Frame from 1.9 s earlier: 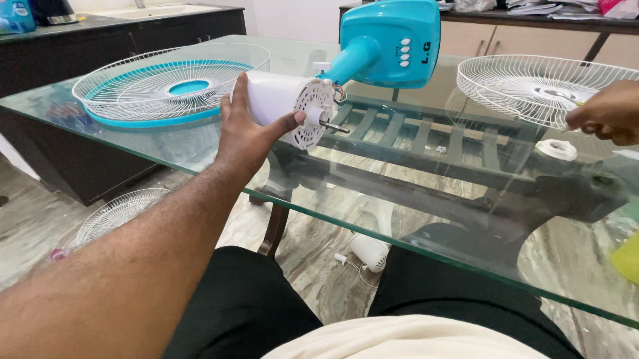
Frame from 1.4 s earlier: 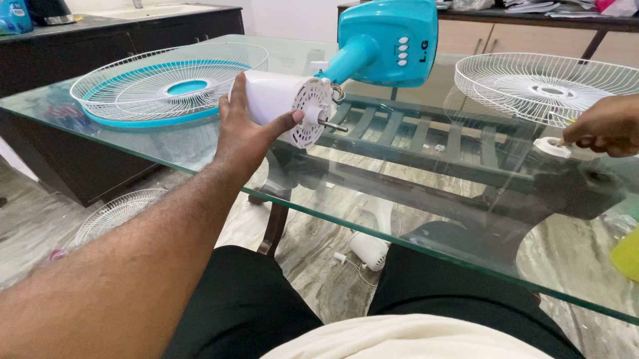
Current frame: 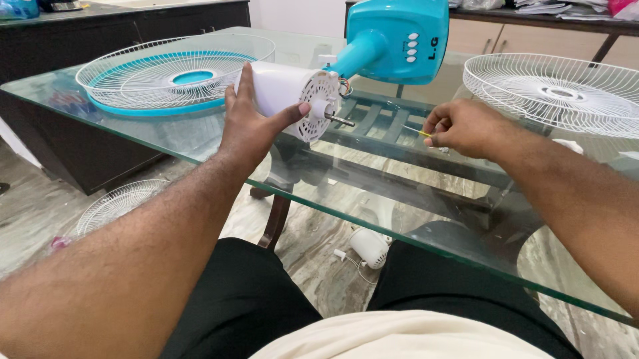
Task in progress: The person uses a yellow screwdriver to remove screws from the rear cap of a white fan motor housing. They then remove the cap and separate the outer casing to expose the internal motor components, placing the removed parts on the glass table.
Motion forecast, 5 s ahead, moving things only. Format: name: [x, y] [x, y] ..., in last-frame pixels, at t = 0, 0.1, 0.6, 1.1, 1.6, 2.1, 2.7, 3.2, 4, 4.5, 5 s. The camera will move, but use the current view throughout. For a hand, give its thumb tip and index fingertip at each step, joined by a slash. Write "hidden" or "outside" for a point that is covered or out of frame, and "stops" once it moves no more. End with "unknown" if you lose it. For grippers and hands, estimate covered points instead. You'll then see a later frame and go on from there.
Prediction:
yellow screwdriver: [424, 134] [424, 134] [432, 140] [435, 140] [439, 139] [387, 49] [313, 32] [300, 38] [284, 48] [283, 45] [282, 56]
left hand: [309, 110]/[241, 64] [309, 109]/[242, 65] [280, 88]/[245, 63] [298, 96]/[250, 63] [317, 120]/[283, 67] [324, 133]/[293, 68] [317, 116]/[294, 69] [292, 98]/[293, 71] [294, 96]/[285, 67] stops
right hand: [426, 145]/[430, 135] [426, 145]/[429, 135] [421, 133]/[427, 121] [396, 136]/[399, 106] [448, 148]/[457, 142] [398, 17]/[388, 34] [308, 6]/[307, 19] [282, 11]/[289, 24] [265, 31]/[269, 27] [261, 23]/[252, 23] [258, 36]/[247, 41]

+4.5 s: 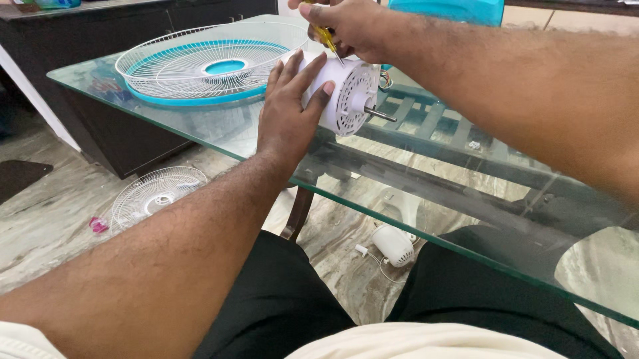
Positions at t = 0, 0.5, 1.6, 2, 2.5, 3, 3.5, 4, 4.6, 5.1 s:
yellow screwdriver: [323, 33] [321, 44] [349, 34] [364, 29] [427, 83] [397, 120] [396, 123] [403, 115] [417, 68] [415, 63]
white fan motor housing: [321, 90] [323, 90] [322, 90] [323, 87] [327, 87] [327, 87] [328, 88] [335, 83] [354, 83] [355, 86]
white perforated motor cap: [356, 99] [357, 99] [358, 101] [359, 99] [360, 100] [359, 99] [362, 99] [362, 78] [364, 31] [359, 31]
left hand: [334, 86]/[324, 57] [335, 84]/[325, 57] [339, 87]/[323, 58] [340, 88]/[322, 57] [337, 87]/[325, 54] [331, 88]/[323, 57] [337, 138]/[341, 57] [351, 131]/[331, 43] [382, 71]/[314, 38] [375, 65]/[307, 37]
right hand: [302, 10]/[292, 9] [299, 22]/[287, 28] [338, 15]/[327, 1] [352, 18]/[356, 4] [431, 60]/[429, 59] [379, 104]/[373, 112] [376, 103]/[370, 112] [381, 84]/[385, 95] [398, 32]/[407, 49] [406, 20]/[403, 44]

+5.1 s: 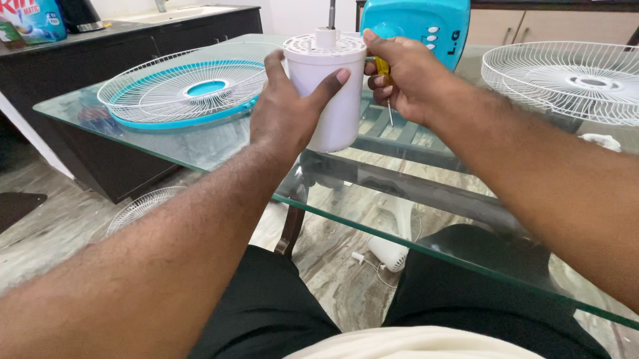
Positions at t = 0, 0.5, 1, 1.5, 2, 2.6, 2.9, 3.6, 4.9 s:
yellow screwdriver: [382, 72] [411, 75] [387, 61] [364, 112] [365, 102] [375, 105] [380, 100] [402, 82] [383, 94]
left hand: [342, 77]/[277, 55] [343, 71]/[301, 40] [343, 73]/[300, 45] [338, 75]/[299, 43] [342, 81]/[285, 30] [345, 86]/[291, 29] [344, 85]/[293, 30] [344, 88]/[296, 34] [343, 70]/[296, 37]
right hand: [369, 32]/[370, 55] [398, 33]/[393, 56] [398, 69]/[384, 77] [359, 126]/[356, 121] [358, 120]/[359, 117] [352, 92]/[358, 106] [352, 88]/[360, 106] [364, 70]/[365, 101] [369, 70]/[362, 81]

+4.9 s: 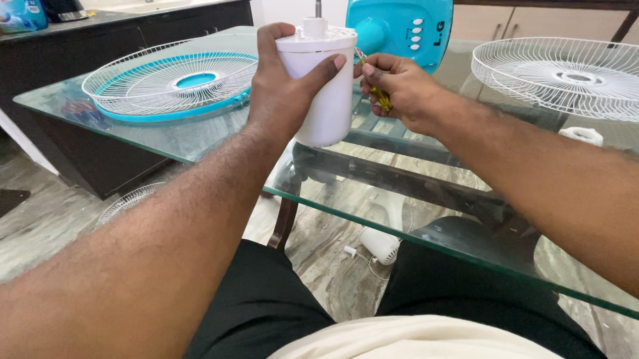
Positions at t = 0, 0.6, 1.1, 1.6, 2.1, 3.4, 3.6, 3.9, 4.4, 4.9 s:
yellow screwdriver: [377, 90] [369, 99] [370, 92] [372, 71] [366, 36] [367, 47] [370, 45] [370, 43] [395, 51] [407, 39]
white perforated motor cap: [316, 38] [316, 36] [314, 36] [312, 38] [311, 33] [314, 35] [314, 26] [317, 23] [341, 12] [373, 0]
left hand: [338, 64]/[290, 30] [336, 66]/[288, 30] [332, 67]/[288, 31] [332, 68]/[286, 31] [335, 68]/[285, 31] [330, 35]/[286, 27] [329, 25]/[287, 20] [336, 28]/[291, 11] [359, 45]/outside [343, 37]/[315, 15]
right hand: [364, 65]/[356, 76] [357, 67]/[358, 72] [357, 61]/[361, 66] [361, 58]/[364, 62] [371, 41]/[376, 46] [344, 58]/[351, 38] [344, 57]/[351, 40] [348, 45]/[349, 42] [386, 2]/[385, 29] outside/[406, 11]

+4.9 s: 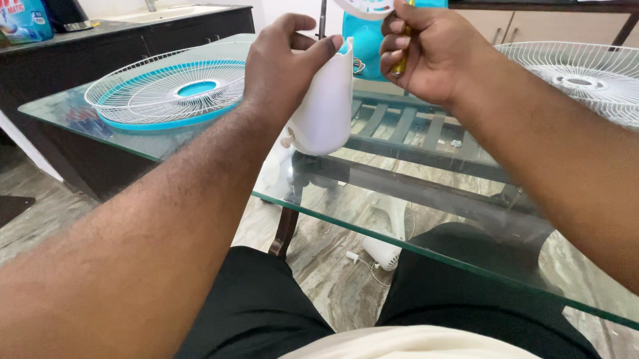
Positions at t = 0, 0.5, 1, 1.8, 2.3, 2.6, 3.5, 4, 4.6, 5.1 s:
yellow screwdriver: [402, 45] [457, 31] [563, 68] outside outside outside outside outside [632, 68] [416, 12]
white perforated motor cap: [367, 7] [407, 8] [423, 39] outside outside outside outside outside stops
left hand: [339, 44]/[311, 23] [328, 42]/[321, 36] [329, 39]/[322, 7] [322, 37]/[319, 31] [321, 37]/[320, 32] [321, 36]/[319, 33] [319, 37]/[317, 30] [321, 37]/[318, 29] [310, 39]/[316, 28] [317, 42]/[306, 17]
right hand: outside/[401, 17] outside/[462, 3] [466, 6]/[473, 24] outside [637, 142]/outside [634, 133]/outside [635, 169]/[635, 169] unknown

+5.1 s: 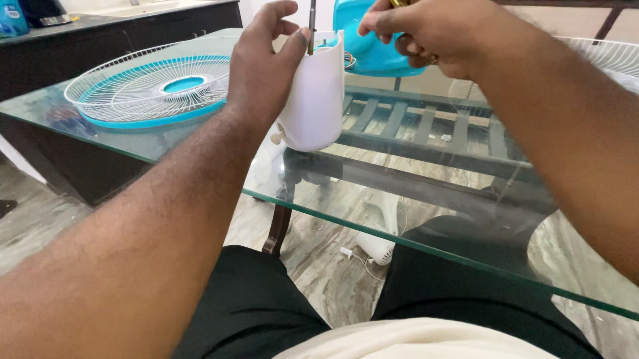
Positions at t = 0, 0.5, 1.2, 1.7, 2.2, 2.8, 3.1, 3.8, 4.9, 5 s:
yellow screwdriver: [401, 6] [361, 19] [376, 11] [387, 15] [378, 59] [379, 101] [379, 102] [379, 105] [387, 103] [387, 102]
white fan motor housing: [313, 98] [306, 97] [320, 93] [324, 86] [318, 93] [307, 112] stops
left hand: [304, 37]/[292, 10] [304, 62]/[247, 38] [341, 133]/[281, 61] [337, 140]/[291, 49] [314, 151]/[302, 51] [308, 128]/[259, 76] [292, 123]/[264, 88] [275, 140]/[257, 58] [282, 133]/[279, 73] [285, 131]/[280, 74]
right hand: [368, 30]/[368, 34] [336, 28]/[332, 35] [341, 23]/[343, 41] [357, 39]/[366, 53] [355, 91]/[367, 97] [356, 113]/[361, 125] [353, 116]/[359, 125] [356, 113]/[357, 127] [364, 114]/[358, 126] [364, 113]/[359, 125]

